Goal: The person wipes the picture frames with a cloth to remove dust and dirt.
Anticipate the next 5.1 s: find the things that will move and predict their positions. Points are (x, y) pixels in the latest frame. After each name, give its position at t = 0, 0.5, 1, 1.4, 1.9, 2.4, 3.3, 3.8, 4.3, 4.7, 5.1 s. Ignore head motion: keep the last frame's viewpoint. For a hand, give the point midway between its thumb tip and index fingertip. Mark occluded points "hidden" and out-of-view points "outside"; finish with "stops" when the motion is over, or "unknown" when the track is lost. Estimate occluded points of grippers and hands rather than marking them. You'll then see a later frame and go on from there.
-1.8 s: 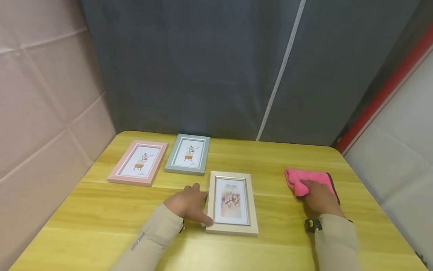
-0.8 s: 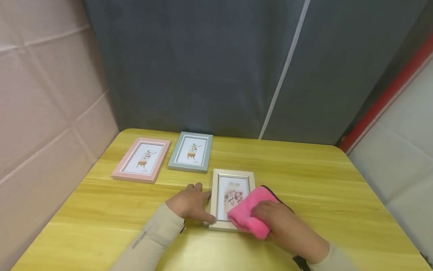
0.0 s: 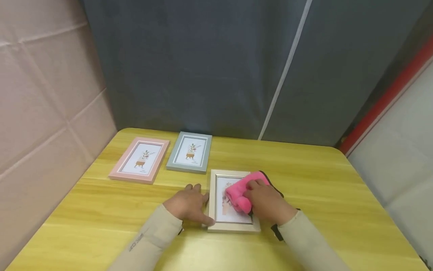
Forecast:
pink cleaning cloth: (246, 190) (245, 178) (249, 205) (249, 208) (245, 187) (245, 177) (247, 200) (245, 180) (249, 205) (246, 205) (244, 185)
right hand: (249, 205) (246, 188) (253, 220) (250, 226) (248, 200) (247, 191) (250, 214) (245, 189) (255, 222) (252, 219) (249, 195)

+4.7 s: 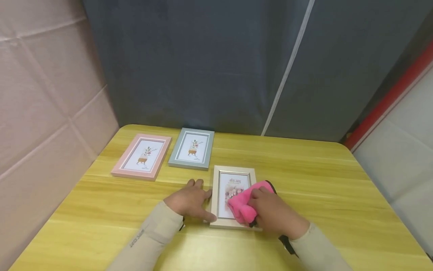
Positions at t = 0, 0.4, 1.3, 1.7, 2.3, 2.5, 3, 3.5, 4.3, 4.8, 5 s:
pink cleaning cloth: (249, 202) (247, 182) (252, 163) (248, 169) (236, 167) (248, 168) (249, 170) (237, 170) (239, 169) (240, 168) (254, 168)
right hand: (255, 216) (252, 192) (254, 172) (243, 181) (235, 184) (249, 182) (246, 184) (234, 187) (237, 187) (244, 181) (254, 181)

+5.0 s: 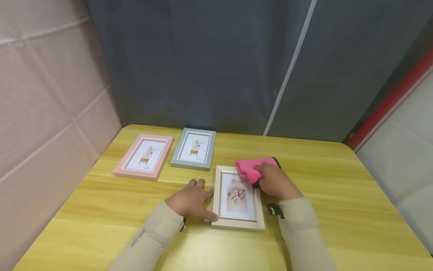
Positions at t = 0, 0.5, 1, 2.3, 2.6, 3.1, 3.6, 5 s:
pink cleaning cloth: (256, 169) (239, 169) (234, 174) (232, 178) (231, 176) (231, 204) (232, 185) (234, 192)
right hand: (256, 181) (238, 187) (237, 190) (223, 188) (224, 187) (227, 224) (225, 199) (226, 206)

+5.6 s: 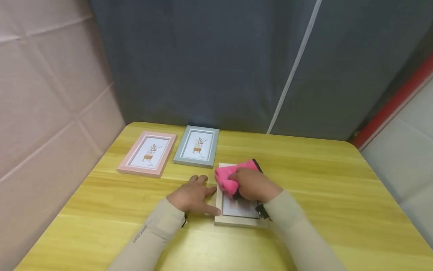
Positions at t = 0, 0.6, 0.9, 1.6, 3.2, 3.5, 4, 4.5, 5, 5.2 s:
pink cleaning cloth: (237, 176) (234, 207) (237, 207) (234, 208) (256, 206) (289, 183) (303, 186) stops
cream picture frame: (241, 194) (241, 194) (241, 194) (241, 194) (241, 194) (241, 194) (240, 194) (247, 167) (256, 148) (256, 148)
left hand: (218, 202) (218, 193) (217, 192) (217, 193) (218, 193) (217, 193) (223, 216) (230, 188) (240, 159) (225, 146)
right hand: (232, 190) (230, 221) (236, 226) (232, 224) (261, 223) (284, 196) (304, 196) unknown

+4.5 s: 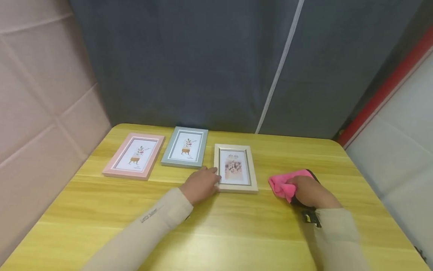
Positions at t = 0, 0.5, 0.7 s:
cream picture frame: (235, 167) (244, 148) (244, 148)
left hand: (218, 189) (228, 159) (214, 147)

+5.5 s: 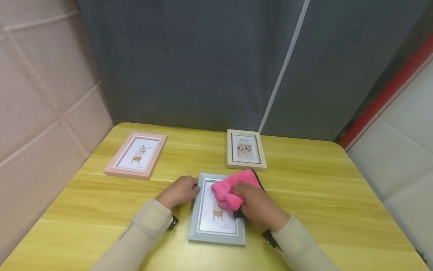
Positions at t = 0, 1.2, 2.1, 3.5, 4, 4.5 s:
pink cleaning cloth: (235, 190) (242, 187) (235, 201) (232, 177) (247, 176) (231, 174)
left hand: (198, 192) (198, 193) (197, 193) (202, 208) stops
right hand: (233, 203) (241, 198) (236, 216) (220, 187) (237, 190) (222, 187)

